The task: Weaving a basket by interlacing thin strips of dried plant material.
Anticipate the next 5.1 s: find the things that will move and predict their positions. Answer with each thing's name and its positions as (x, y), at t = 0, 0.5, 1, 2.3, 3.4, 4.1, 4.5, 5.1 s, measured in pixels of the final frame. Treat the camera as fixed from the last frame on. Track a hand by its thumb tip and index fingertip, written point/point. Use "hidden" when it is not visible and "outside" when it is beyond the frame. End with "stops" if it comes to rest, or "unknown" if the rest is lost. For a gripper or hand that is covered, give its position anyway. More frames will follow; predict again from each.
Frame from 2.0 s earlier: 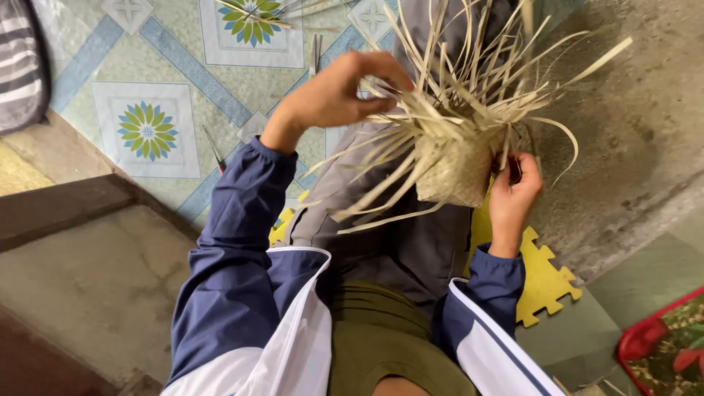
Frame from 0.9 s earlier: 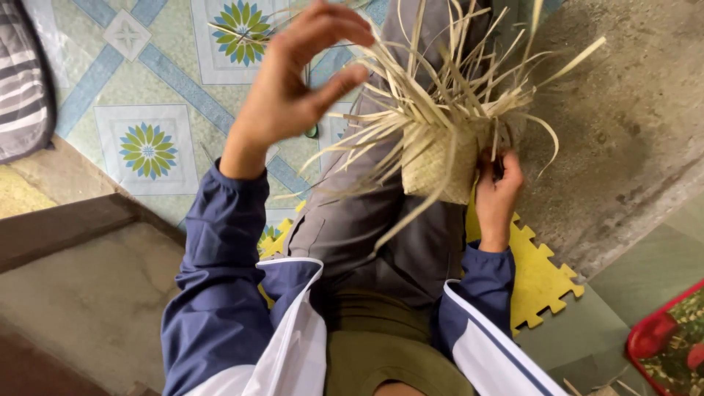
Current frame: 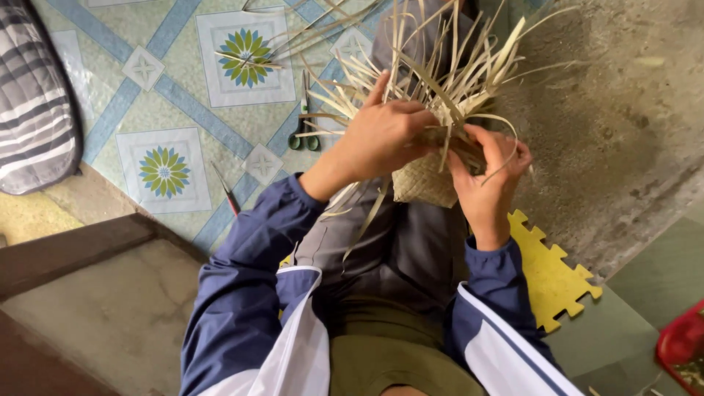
partly woven straw basket: (431, 161) (435, 174) (428, 171) (427, 173) (420, 159) (420, 164) (430, 166) (428, 162)
left hand: (432, 149)/(434, 132) (425, 163)/(430, 152) (426, 155)/(432, 141) (425, 166)/(427, 155) (413, 161)/(421, 143) (420, 163)/(427, 152) (426, 159)/(437, 162) (427, 154)/(428, 146)
right hand: (444, 150)/(464, 129) (453, 119)/(454, 117) (454, 151)/(460, 148) (441, 167)/(455, 181) (432, 156)/(434, 152) (430, 152)/(442, 158) (434, 153)/(450, 152) (456, 214)/(444, 180)

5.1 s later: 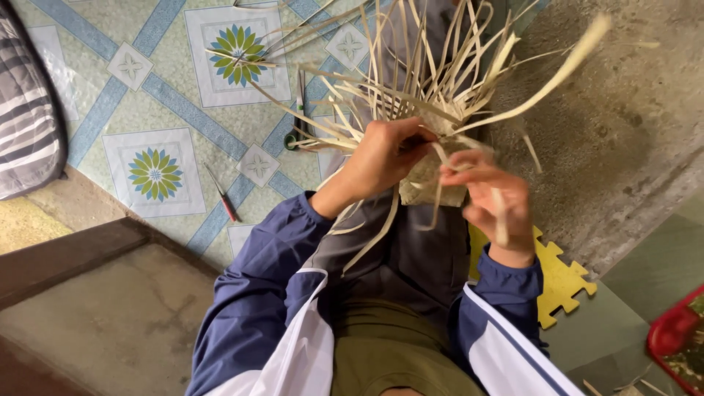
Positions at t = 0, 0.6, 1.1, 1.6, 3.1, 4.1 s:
left hand: (431, 150)/(432, 142) (433, 165)/(437, 133) (411, 167)/(416, 102) (426, 152)/(429, 139) (430, 149)/(430, 141) (431, 172)/(439, 159)
right hand: (461, 213)/(449, 177) (437, 160)/(439, 152) (448, 149)/(464, 151) (451, 156)/(453, 149) (445, 156)/(438, 153) (444, 172)/(448, 164)

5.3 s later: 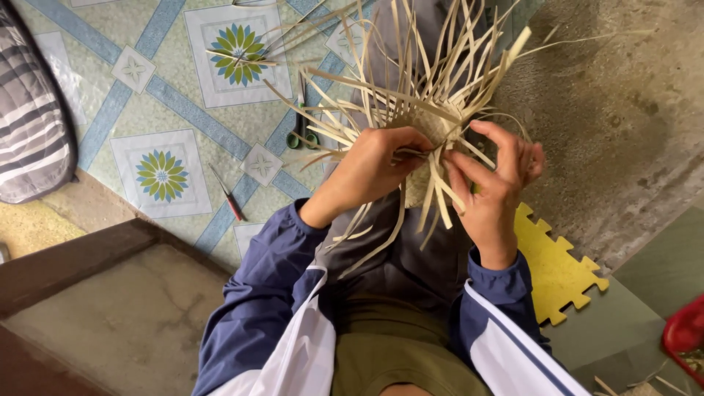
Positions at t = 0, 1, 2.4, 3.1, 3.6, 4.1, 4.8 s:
partly woven straw basket: (428, 154) (437, 166) (427, 180) (437, 168) (441, 164) (426, 166) (432, 168)
left hand: (420, 165)/(428, 154) (423, 179)/(433, 176) (424, 178)/(434, 169) (422, 171)/(428, 157) (436, 152)/(430, 153) (428, 133)/(400, 163) (423, 163)/(427, 150)
right hand: (444, 153)/(443, 154) (460, 154)/(467, 161) (441, 185)/(458, 174) (450, 156)/(451, 156) (542, 199)/(536, 81) (452, 162)/(447, 145) (428, 147)/(445, 144)

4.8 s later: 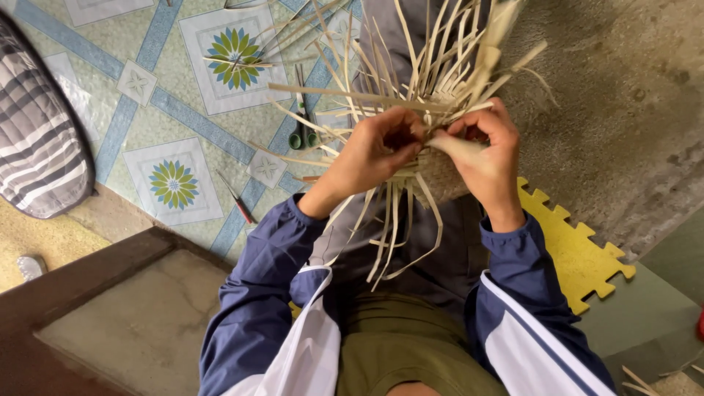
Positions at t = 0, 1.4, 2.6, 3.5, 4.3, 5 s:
left hand: (423, 152)/(426, 138) (417, 156)/(426, 150) (410, 156)/(423, 148) (425, 168)/(440, 143) (396, 144)/(407, 135) (419, 161)/(425, 112)
right hand: (431, 134)/(449, 130) (449, 133)/(461, 136) (449, 137)/(446, 135) (448, 163)/(453, 153) (439, 208)/(439, 228) (419, 139)/(422, 136)

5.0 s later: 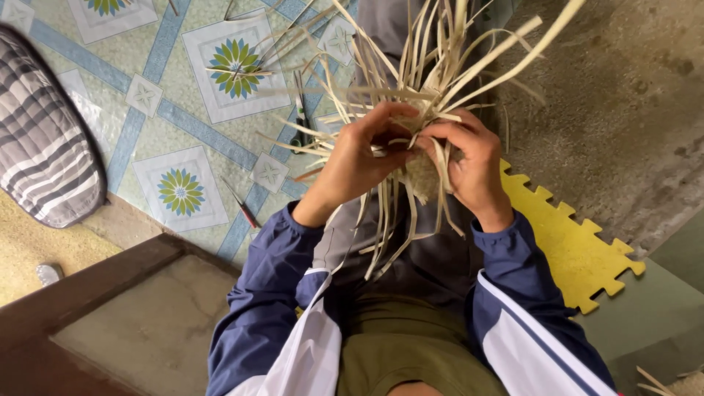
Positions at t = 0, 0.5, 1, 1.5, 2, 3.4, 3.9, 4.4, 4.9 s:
partly woven straw basket: (424, 152) (424, 153) (429, 154) (428, 155) (432, 153) (427, 104) (432, 122) (431, 115) (444, 104)
left hand: (416, 160)/(420, 111) (414, 150)/(410, 137) (412, 121)/(400, 98) (435, 117)/(435, 121) (424, 146)/(421, 142) (448, 151)/(436, 151) (400, 152)/(404, 150) (408, 117)/(412, 113) (435, 91)/(439, 87)
right hand: (416, 138)/(419, 135) (424, 135)/(428, 128) (427, 132)/(430, 132) (420, 141)/(429, 140) (439, 133)/(446, 134) (484, 155)/(488, 154) (433, 182)/(437, 172) (447, 164)/(452, 158) (460, 105)/(477, 86)

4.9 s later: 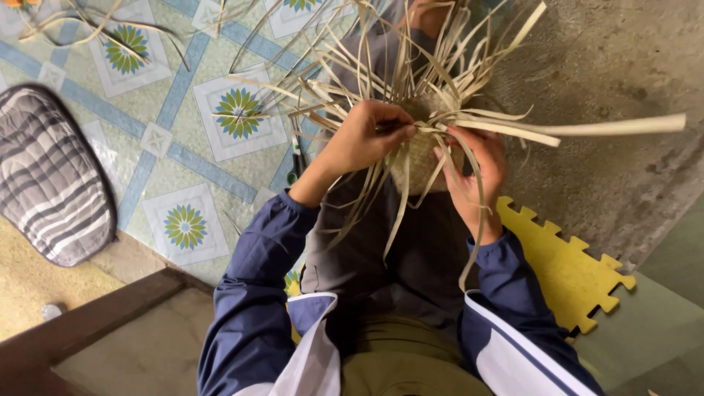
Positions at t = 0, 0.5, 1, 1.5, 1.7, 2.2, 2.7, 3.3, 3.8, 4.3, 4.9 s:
left hand: (410, 134)/(414, 131) (419, 127)/(418, 126) (383, 124)/(381, 114) (313, 20)/(304, 11) (405, 138)/(408, 108) (411, 134)/(416, 128) (415, 140)/(415, 140) (418, 139)/(423, 135) (416, 140)/(429, 136) (416, 147)/(423, 148) (416, 144)/(423, 133)
right hand: (437, 146)/(449, 128) (433, 136)/(445, 121) (449, 126)/(456, 120) (441, 127)/(449, 119) (436, 130)/(443, 124) (436, 134)/(441, 127) (429, 132)/(438, 122) (437, 130)/(443, 125) (423, 141)/(438, 130) (439, 131)/(444, 127) (431, 140)/(441, 136)

